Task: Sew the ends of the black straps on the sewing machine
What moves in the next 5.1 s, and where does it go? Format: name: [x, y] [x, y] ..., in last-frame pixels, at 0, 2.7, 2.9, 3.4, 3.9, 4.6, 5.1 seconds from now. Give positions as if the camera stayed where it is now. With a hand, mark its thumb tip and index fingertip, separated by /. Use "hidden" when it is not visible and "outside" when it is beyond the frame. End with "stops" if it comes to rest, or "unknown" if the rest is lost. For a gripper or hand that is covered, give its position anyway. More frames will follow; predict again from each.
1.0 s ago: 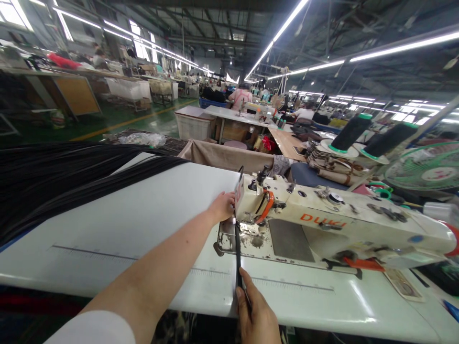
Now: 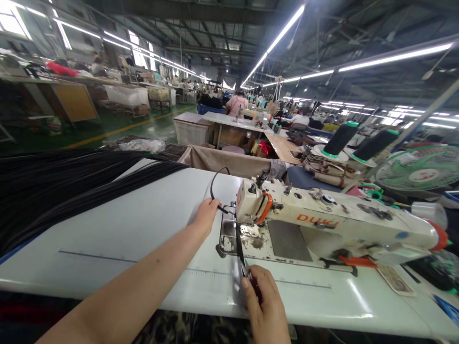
long black strap: [240, 250] hidden hidden [237, 225] [238, 228] [236, 242] [235, 237]
small metal thread snips: [252, 281] hidden hidden hidden [242, 273] [266, 271] [265, 269]

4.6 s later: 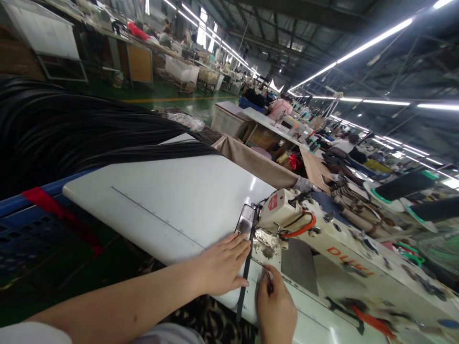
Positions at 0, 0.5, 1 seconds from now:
long black strap: [251, 244] [251, 239] [219, 208]
small metal thread snips: [269, 283] [269, 281] [297, 268]
left hand: [250, 284]/[253, 246] [251, 287]/[257, 252] [200, 269]/[214, 241]
right hand: [266, 276]/[266, 267] [266, 276]/[266, 266] [296, 260]/[294, 250]

